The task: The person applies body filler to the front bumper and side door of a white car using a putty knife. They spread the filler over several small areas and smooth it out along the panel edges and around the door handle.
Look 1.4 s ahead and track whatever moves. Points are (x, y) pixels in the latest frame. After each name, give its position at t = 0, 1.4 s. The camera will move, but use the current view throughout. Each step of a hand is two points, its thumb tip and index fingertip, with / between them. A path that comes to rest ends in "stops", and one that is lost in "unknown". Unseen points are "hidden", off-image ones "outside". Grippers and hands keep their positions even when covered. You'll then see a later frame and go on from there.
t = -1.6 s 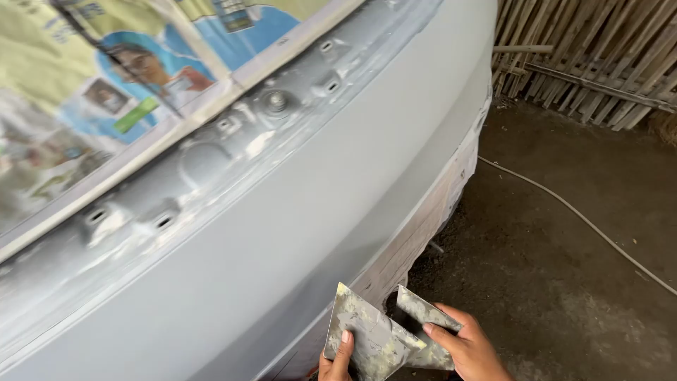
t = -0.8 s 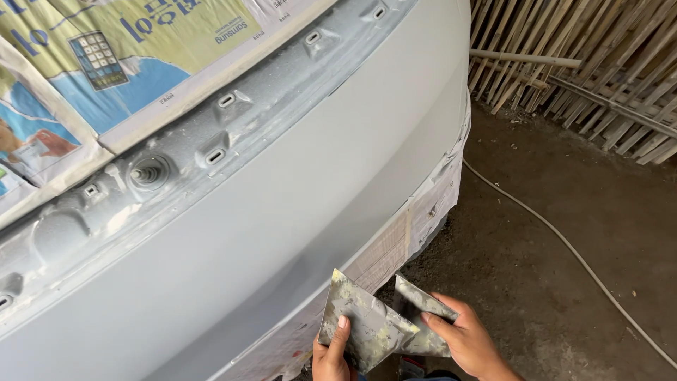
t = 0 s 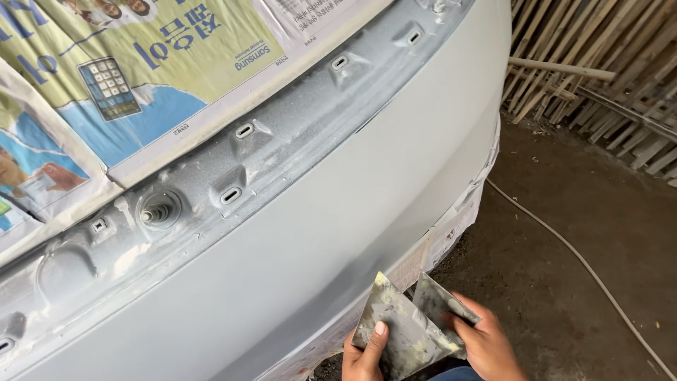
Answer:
wide metal scraper plate smeared with grey filler: (400, 331) (444, 214)
smaller metal putty knife blade: (443, 311) (472, 193)
left hand: (382, 324)/(384, 306) (447, 227)/(440, 215)
right hand: (447, 314)/(439, 295) (503, 206)/(478, 188)

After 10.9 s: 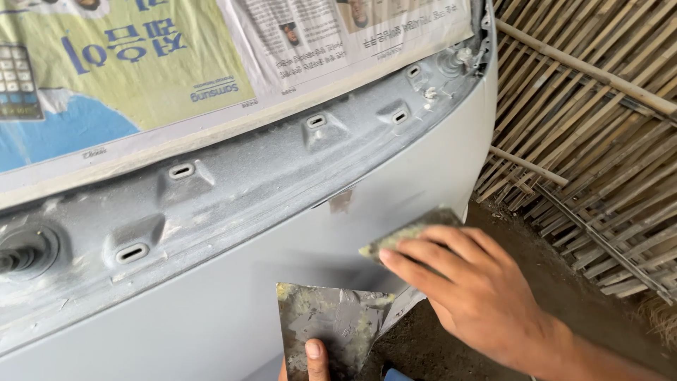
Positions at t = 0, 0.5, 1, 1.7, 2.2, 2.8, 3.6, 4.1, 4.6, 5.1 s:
wide metal scraper plate smeared with grey filler: hidden hidden (398, 329) (439, 335) (427, 339) (406, 317) (396, 317) (392, 311) (386, 317) (387, 312)
smaller metal putty knife blade: (415, 237) (430, 286) (493, 292) (499, 286) (502, 264) (454, 201) (466, 192) (456, 191) (454, 209) (460, 195)
right hand: (421, 281)/(385, 251) (450, 311)/(432, 280) (498, 300)/(477, 276) (505, 291)/(481, 274) (503, 271)/(481, 251) (456, 229)/(436, 209) (459, 231)/(433, 206) (460, 224)/(438, 197) (456, 241)/(436, 215) (454, 226)/(437, 203)

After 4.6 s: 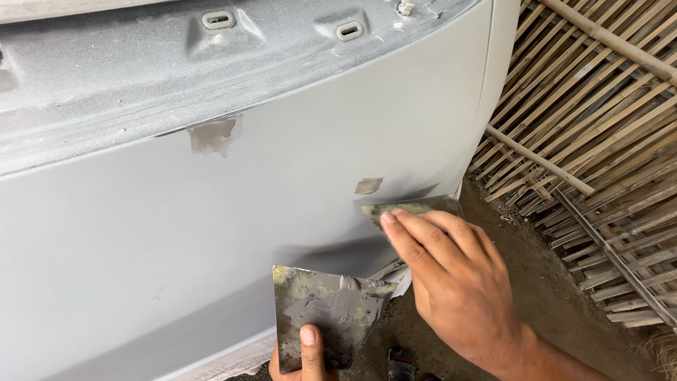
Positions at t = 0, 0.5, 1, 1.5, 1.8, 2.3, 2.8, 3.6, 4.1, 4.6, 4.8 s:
wide metal scraper plate smeared with grey filler: (327, 314) (327, 309) (312, 311) (309, 319) (302, 338) (319, 370) (326, 363) (261, 358) (241, 374) (259, 366) (292, 352)
smaller metal putty knife blade: (415, 211) (428, 196) (417, 203) (417, 207) (389, 265) (386, 337) (369, 353) (386, 349) (378, 312) (389, 319) (365, 332)
left hand: (309, 324)/(306, 304) (308, 318)/(304, 296) (294, 320)/(287, 292) (289, 330)/(281, 301) (281, 350)/(280, 320) outside/(297, 360) (319, 380)/(325, 353) (247, 379)/(249, 353) outside/(213, 363) outside/(240, 360) (278, 374)/(285, 348)
right hand: (409, 249)/(389, 213) (414, 232)/(396, 199) (412, 243)/(393, 207) (397, 244)/(377, 209) (395, 302)/(373, 270) (410, 363)/(385, 328) outside/(369, 353) (398, 348)/(376, 269) (387, 322)/(369, 233) (389, 329)/(362, 283) (384, 351)/(361, 328)

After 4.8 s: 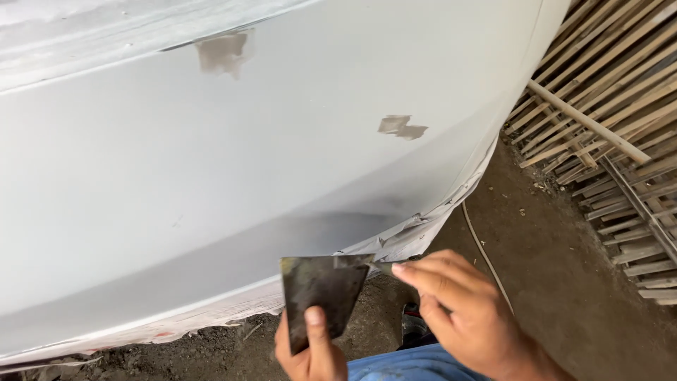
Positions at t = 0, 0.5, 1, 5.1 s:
wide metal scraper plate smeared with grey filler: (323, 293) (350, 287) (349, 278) hidden
smaller metal putty knife blade: (400, 268) (393, 267) (379, 289) (400, 200)
left hand: (310, 310)/(314, 291) (341, 298)/(342, 271) (338, 294)/(343, 270) unknown
right hand: (418, 288)/(396, 262) (419, 292)/(395, 264) (413, 307)/(384, 280) (404, 235)/(404, 196)

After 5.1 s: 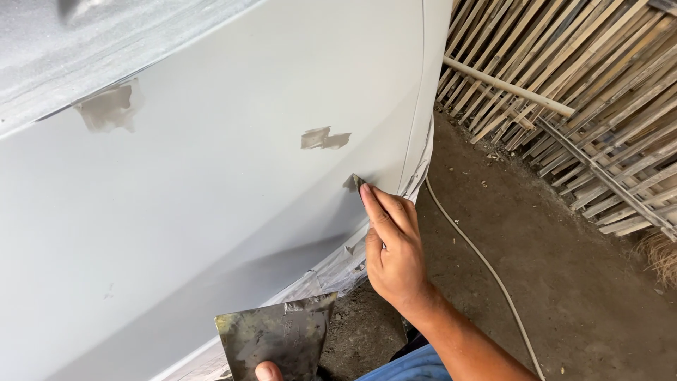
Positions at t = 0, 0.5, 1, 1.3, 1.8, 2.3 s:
wide metal scraper plate smeared with grey filler: hidden hidden (321, 333) (341, 333) (356, 351) (341, 377)
smaller metal putty knife blade: (363, 190) (344, 230) (390, 283) (395, 283) (402, 297) (394, 333)
right hand: (375, 221)/(365, 185) (365, 254)/(347, 224) (396, 290)/(375, 267) (404, 291)/(382, 272) (408, 298)/(383, 281) (400, 333)/(375, 313)

